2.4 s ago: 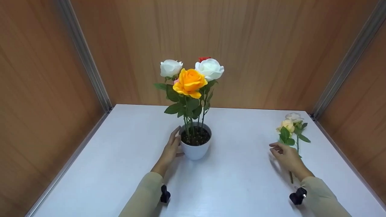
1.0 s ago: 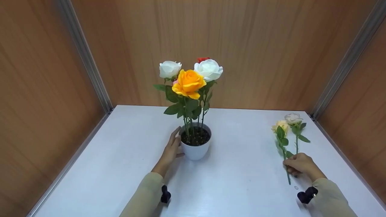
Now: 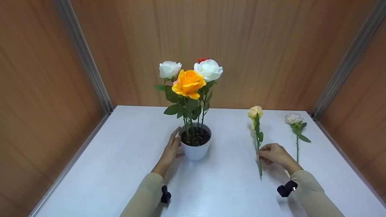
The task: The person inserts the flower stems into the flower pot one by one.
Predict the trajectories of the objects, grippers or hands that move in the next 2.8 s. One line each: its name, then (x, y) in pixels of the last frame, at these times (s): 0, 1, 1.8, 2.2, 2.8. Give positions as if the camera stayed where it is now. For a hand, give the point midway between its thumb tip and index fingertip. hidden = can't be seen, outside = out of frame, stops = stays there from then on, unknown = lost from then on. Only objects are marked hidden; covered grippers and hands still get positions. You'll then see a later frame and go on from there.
peach-yellow rose: (258, 137) (234, 115) (225, 98) (217, 96) hidden
right hand: (255, 154) (229, 138) (215, 126) (204, 124) unknown

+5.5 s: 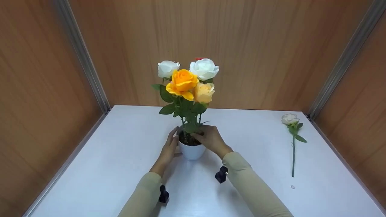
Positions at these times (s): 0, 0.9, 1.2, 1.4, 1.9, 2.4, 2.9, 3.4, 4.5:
pale pink rose: (294, 140) (294, 140) (294, 140) (294, 140) (294, 140) (294, 140) (294, 140) (294, 141) (285, 137)
right hand: (188, 132) (187, 133) (188, 134) (192, 134) (210, 137) (244, 139) (279, 141) (290, 149) (281, 148)

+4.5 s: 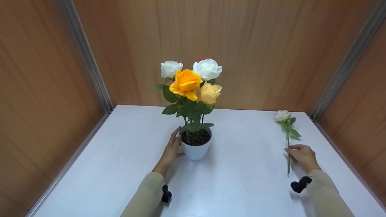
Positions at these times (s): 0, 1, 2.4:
pale pink rose: (288, 138) (259, 125) hidden
right hand: (284, 149) (247, 142) unknown

